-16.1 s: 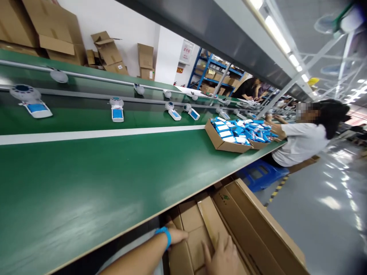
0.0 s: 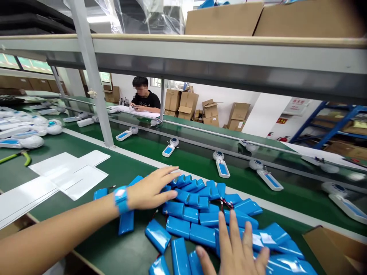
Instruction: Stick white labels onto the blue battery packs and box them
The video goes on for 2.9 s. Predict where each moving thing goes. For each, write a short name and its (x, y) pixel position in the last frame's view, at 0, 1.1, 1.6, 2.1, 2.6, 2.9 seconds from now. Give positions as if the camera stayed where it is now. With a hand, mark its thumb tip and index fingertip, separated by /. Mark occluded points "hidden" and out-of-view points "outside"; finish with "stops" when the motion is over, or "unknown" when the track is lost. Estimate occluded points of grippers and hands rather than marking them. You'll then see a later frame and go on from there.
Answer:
bunch of blue battery packs: (201, 222) (188, 217) (187, 217) (185, 215) (186, 220) (188, 218)
left hand: (175, 195)/(181, 177) (158, 178)/(165, 166) (193, 206)/(199, 183) outside/(200, 252) (220, 239)/(219, 194) (221, 223)/(220, 194)

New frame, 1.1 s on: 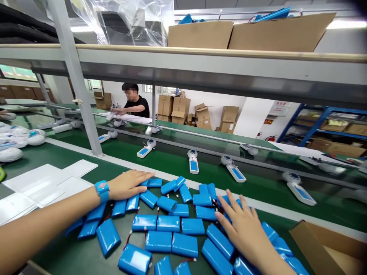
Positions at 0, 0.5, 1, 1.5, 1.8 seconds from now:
left hand: (147, 187)/(155, 174) (182, 214)/(189, 189) outside/(188, 263) (208, 246)/(208, 199) (210, 229)/(209, 199)
right hand: (213, 214)/(216, 196) (203, 216)/(213, 196) (210, 215)/(227, 199) (206, 200)/(208, 188) (213, 199)/(214, 188)

